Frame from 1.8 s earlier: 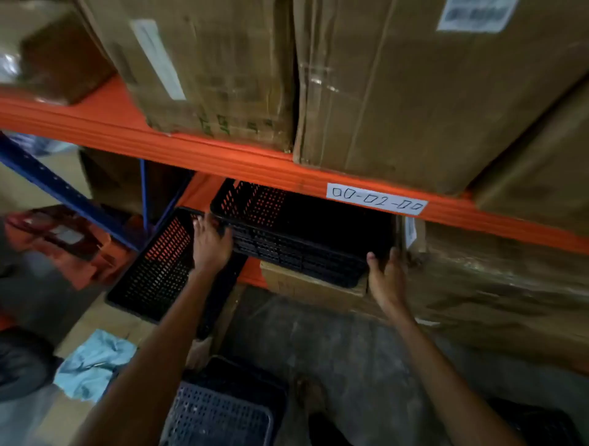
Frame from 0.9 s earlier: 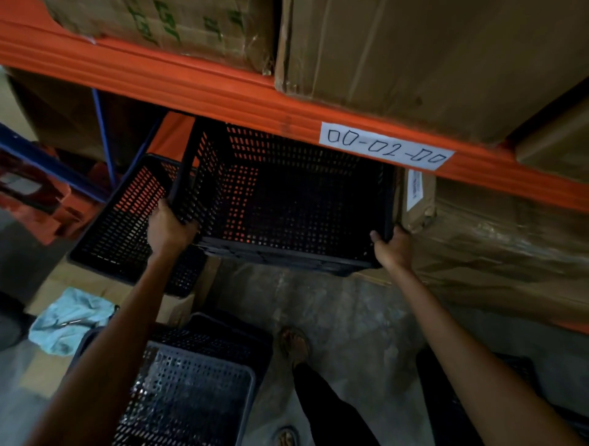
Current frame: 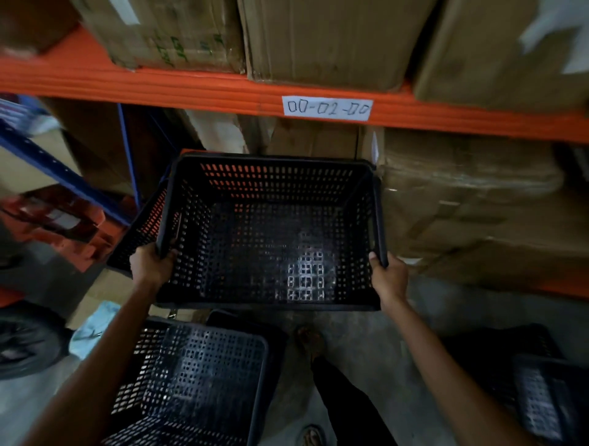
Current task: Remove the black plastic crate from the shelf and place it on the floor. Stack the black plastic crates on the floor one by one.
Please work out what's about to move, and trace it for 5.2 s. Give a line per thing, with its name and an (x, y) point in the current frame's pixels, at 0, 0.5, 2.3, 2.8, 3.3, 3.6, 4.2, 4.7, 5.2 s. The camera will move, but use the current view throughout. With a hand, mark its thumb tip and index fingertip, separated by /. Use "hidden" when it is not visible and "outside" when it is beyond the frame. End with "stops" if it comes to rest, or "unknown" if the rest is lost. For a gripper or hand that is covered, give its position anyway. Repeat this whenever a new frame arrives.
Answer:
black perforated plastic crate: (271, 232) (380, 353) (367, 391) (367, 391) (367, 391) (367, 391) hidden hidden hidden
black perforated plastic crate: (552, 400) (552, 400) (552, 400) (552, 400) (566, 428) (560, 436) (466, 444) (383, 412) (382, 399)
left hand: (175, 253)/(165, 259) (239, 368)/(219, 379) outside outside (536, 437)/(508, 432) (516, 441)/(500, 441) outside (315, 394)/(305, 399) (310, 392)/(301, 392)
right hand: (370, 253)/(375, 258) (555, 438)/(541, 422) outside outside outside outside outside (489, 434)/outside (476, 421)/(478, 429)

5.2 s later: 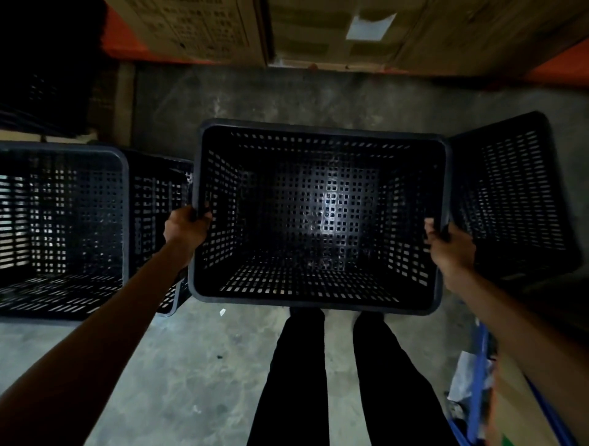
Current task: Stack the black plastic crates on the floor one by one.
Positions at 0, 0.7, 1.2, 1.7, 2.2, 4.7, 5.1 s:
black perforated plastic crate: (319, 217) (319, 212) (320, 213) (321, 214) (322, 212) (327, 250) (327, 250)
black perforated plastic crate: (511, 198) (511, 198) (511, 198) (511, 198) (511, 198) outside (537, 47)
left hand: (209, 213)/(201, 216) (209, 212)/(204, 210) (205, 215)/(189, 206) (206, 223)/(187, 192) (204, 225)/(200, 185) outside unknown
right hand: (427, 217)/(427, 227) (435, 216)/(427, 232) (429, 225)/(442, 227) (432, 227)/(462, 205) (420, 221)/(430, 194) outside outside

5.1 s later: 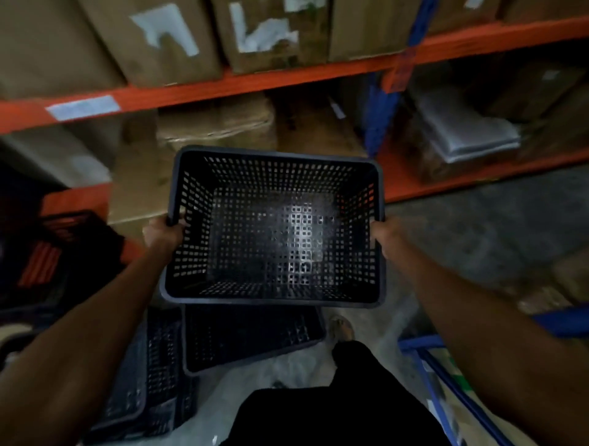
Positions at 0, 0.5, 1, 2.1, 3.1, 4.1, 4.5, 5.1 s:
black perforated plastic crate: (275, 226) (239, 275) (239, 296) (249, 293) (249, 299) (246, 302) (244, 304) (250, 302)
left hand: (188, 218)/(179, 220) (145, 293)/(140, 297) (150, 311)/(146, 320) (155, 300)/(153, 314) (151, 305)/(148, 311) (148, 306)/(143, 311) (146, 308)/(140, 318) (148, 308)/(142, 313)
right hand: (370, 219)/(371, 224) (315, 247)/(320, 249) (308, 263)/(316, 263) (316, 260)/(323, 264) (309, 260)/(316, 261) (304, 259)/(314, 268) (302, 261)/(311, 268) (308, 261)/(316, 265)

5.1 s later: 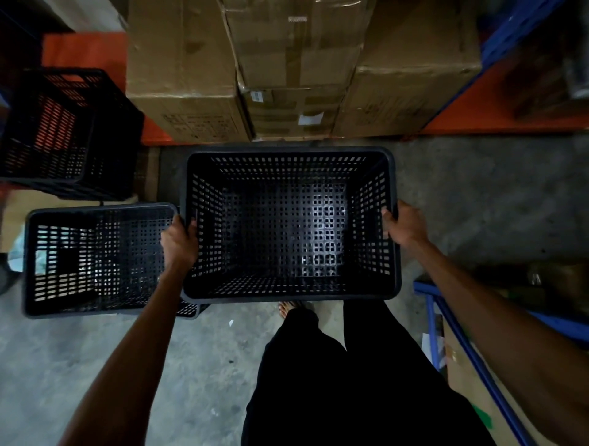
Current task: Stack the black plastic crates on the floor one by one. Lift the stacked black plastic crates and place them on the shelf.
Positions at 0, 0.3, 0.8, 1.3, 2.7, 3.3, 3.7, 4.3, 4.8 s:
black perforated plastic crate: (291, 225) (287, 228) (287, 227) (288, 224) (286, 308) stops
black perforated plastic crate: (99, 260) (99, 260) (99, 260) (99, 260) (99, 260) (98, 258) (89, 263) outside outside
left hand: (191, 222)/(183, 225) (189, 225)/(179, 224) (196, 236)/(182, 195) (201, 232)/(184, 194) (65, 389)/(39, 371) (35, 274)/(8, 266) (21, 274)/(24, 273) outside outside
right hand: (383, 207)/(389, 212) (381, 207)/(389, 210) (372, 216)/(390, 188) (366, 216)/(384, 187) (133, 371)/(134, 332) (167, 258)/(191, 248) (165, 253)/(177, 249) outside outside

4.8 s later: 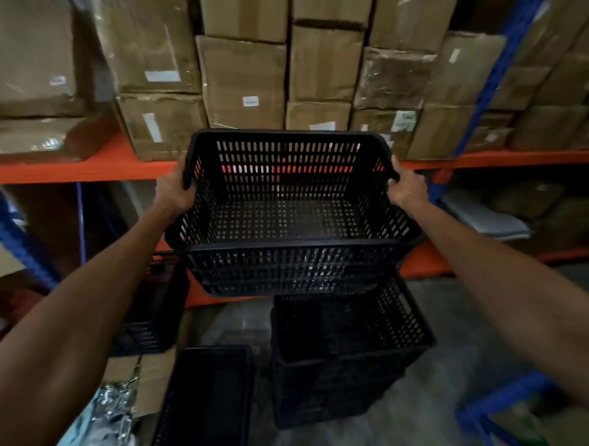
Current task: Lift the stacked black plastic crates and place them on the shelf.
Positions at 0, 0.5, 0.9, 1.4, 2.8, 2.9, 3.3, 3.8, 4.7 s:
black perforated plastic crate: (293, 211) (360, 258) (366, 269) (369, 270) (367, 273) (367, 273) (364, 272) stops
left hand: (195, 184)/(193, 165) (279, 235)/(268, 222) (288, 250)/(283, 235) (290, 254)/(280, 236) (289, 259)/(279, 235) (290, 259)/(280, 234) (289, 256)/(280, 232) (292, 261)/(282, 233) (107, 350)/(91, 333)
right hand: (392, 178)/(395, 155) (439, 223)/(438, 203) (438, 232)/(435, 215) (441, 239)/(436, 219) (442, 248)/(437, 226) (442, 246)/(437, 225) (439, 252)/(439, 226) (427, 258)/(438, 229) (161, 292)/(167, 252)

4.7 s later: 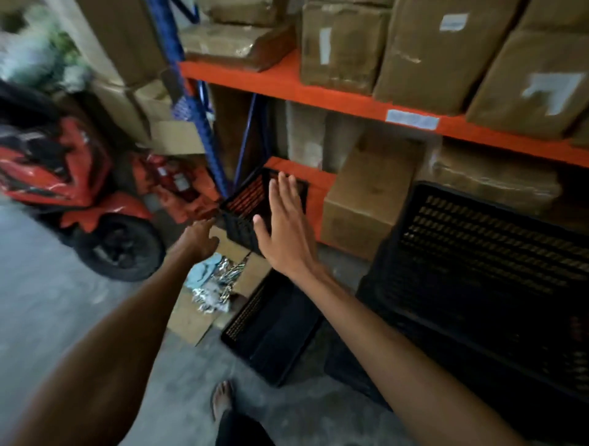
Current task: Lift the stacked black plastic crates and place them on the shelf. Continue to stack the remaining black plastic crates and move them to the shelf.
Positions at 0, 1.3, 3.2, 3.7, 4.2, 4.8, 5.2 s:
black perforated plastic crate: (274, 326) (271, 322) hidden (581, 222) outside outside outside
left hand: (215, 240)/(211, 221) (232, 348)/(229, 362) unknown
right hand: (259, 215)/(278, 181) (303, 288)/(304, 288) unknown

